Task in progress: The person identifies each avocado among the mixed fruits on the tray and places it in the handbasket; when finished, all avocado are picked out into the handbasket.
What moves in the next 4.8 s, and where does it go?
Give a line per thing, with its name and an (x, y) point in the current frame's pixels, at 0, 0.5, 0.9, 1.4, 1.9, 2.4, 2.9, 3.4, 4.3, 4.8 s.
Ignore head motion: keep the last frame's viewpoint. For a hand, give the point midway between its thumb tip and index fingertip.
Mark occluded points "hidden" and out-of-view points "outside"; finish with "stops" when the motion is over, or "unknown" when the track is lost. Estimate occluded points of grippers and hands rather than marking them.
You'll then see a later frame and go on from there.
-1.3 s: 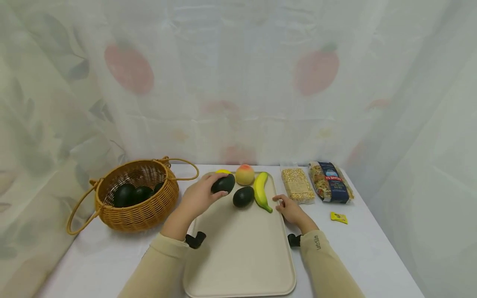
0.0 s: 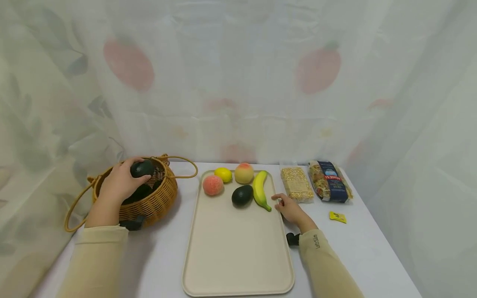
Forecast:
dark green avocado: (142, 169) (147, 182) (150, 179) (145, 175) stops
dark green avocado: (242, 196) (242, 196) (242, 196) (242, 196) (242, 196) (243, 195) (243, 196) (240, 199) (217, 184) (185, 170)
left hand: (139, 168) (142, 179) (142, 176) (170, 171) (224, 188) (241, 197) (241, 201) (240, 202) (216, 184) (182, 169)

